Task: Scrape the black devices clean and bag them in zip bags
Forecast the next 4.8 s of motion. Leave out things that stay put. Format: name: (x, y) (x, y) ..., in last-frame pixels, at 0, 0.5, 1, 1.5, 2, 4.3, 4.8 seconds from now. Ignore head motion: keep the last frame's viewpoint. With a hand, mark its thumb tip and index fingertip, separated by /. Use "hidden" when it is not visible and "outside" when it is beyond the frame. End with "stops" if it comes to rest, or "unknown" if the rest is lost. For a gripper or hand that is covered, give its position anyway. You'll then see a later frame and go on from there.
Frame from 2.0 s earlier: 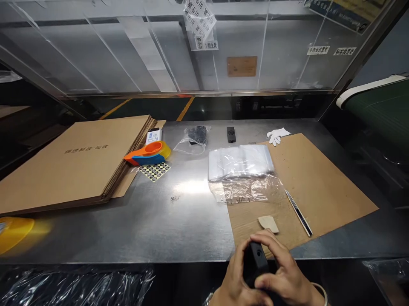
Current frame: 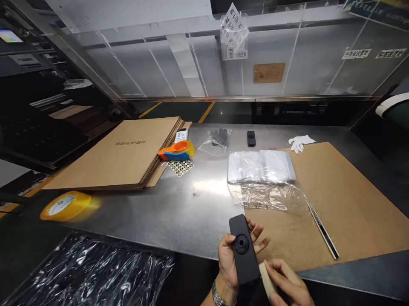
black plastic device shell: (243, 249) (260, 273) (246, 247) (249, 252) (247, 244) (235, 240) (233, 239)
beige wedge-shaped scraping pad: (267, 280) (262, 236) (255, 289) (284, 231) stops
utility knife: (323, 230) (323, 230) (323, 230) (323, 230) (320, 222) hidden hidden
left hand: (237, 235)/(248, 220) (250, 234)/(274, 256) (241, 223)/(254, 234) (247, 226)/(253, 225) (233, 222)/(248, 217) (215, 227)/(229, 210) (212, 230)/(229, 213)
right hand: (273, 295)/(264, 264) (267, 247)/(260, 226) (267, 295)/(254, 277) (283, 233)/(284, 219) (319, 222)/(318, 226) unknown

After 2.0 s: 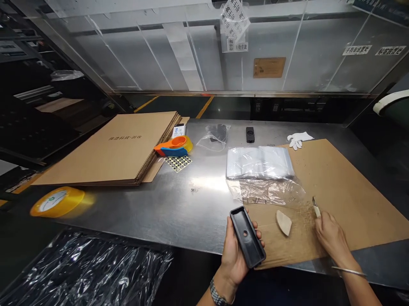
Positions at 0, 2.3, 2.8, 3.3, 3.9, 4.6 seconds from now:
black plastic device shell: (247, 237) (235, 233) (234, 232) (236, 234) (229, 234) (222, 237)
utility knife: (318, 216) hidden hidden (265, 281) (264, 274) (259, 272)
left hand: (233, 216)/(248, 211) (215, 220)/(229, 204) (213, 223)/(230, 207) (215, 229)/(232, 208) (205, 230)/(219, 208) (196, 247)/(211, 217)

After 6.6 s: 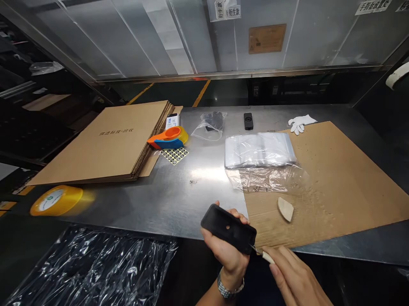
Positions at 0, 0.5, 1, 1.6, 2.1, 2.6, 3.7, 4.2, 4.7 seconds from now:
black plastic device shell: (228, 229) (218, 243) (218, 251) (219, 252) (221, 238) (228, 228) (234, 229) (239, 227) (242, 228)
utility knife: (269, 258) (265, 265) (265, 265) (264, 262) (271, 252) (274, 251) (276, 252) (278, 252) (276, 260)
left hand: (205, 223)/(219, 205) (183, 266)/(201, 220) (185, 282)/(196, 228) outside/(197, 229) (189, 261)/(204, 216) (206, 218)/(223, 201) (213, 216)/(227, 198) (222, 207)/(251, 218) (223, 211)/(246, 206)
right hand: (274, 267)/(260, 251) (271, 274)/(262, 251) (272, 273)/(262, 254) (273, 272)/(263, 249) (277, 262)/(271, 239) (283, 259)/(273, 240) (285, 259)/(275, 241) (286, 258)/(287, 269) (275, 261)/(279, 281)

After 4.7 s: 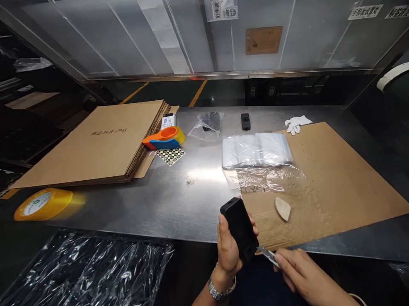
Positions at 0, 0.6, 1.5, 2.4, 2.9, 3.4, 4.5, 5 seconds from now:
black plastic device shell: (240, 229) (261, 236) (275, 268) (269, 252) (265, 244) (262, 232) (273, 215) (273, 215)
utility knife: (273, 259) (268, 254) (283, 228) (288, 222) (283, 239) (316, 216) (331, 202) (331, 202)
left hand: (221, 212)/(243, 206) (250, 210)/(267, 226) (261, 225)/(287, 253) unknown
right hand: (273, 260)/(276, 280) (261, 260)/(273, 265) (272, 230)/(265, 228) (272, 219)/(282, 235) (267, 256)/(266, 229) (312, 217)/(308, 205) (270, 161)/(271, 164) (279, 162)/(278, 166)

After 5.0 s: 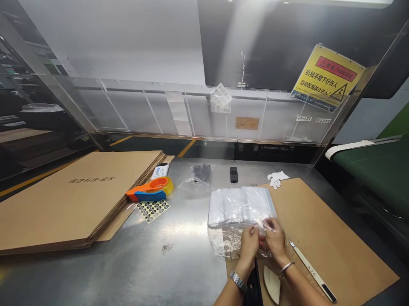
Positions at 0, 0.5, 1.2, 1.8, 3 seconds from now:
black plastic device shell: (253, 287) (253, 287) (253, 287) (253, 287) outside
clear zip bag: hidden (267, 232) (267, 250) (238, 267) (244, 296)
right hand: (263, 220)/(263, 224) (265, 246)/(261, 248) (271, 262)/(273, 269) (263, 294)/(263, 285) outside

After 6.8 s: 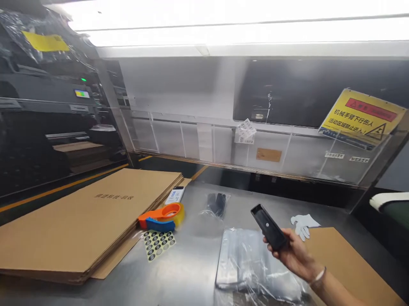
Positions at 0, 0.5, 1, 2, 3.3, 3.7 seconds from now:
black plastic device shell: (268, 228) outside outside hidden outside outside
right hand: (275, 229)/(264, 234) outside unknown

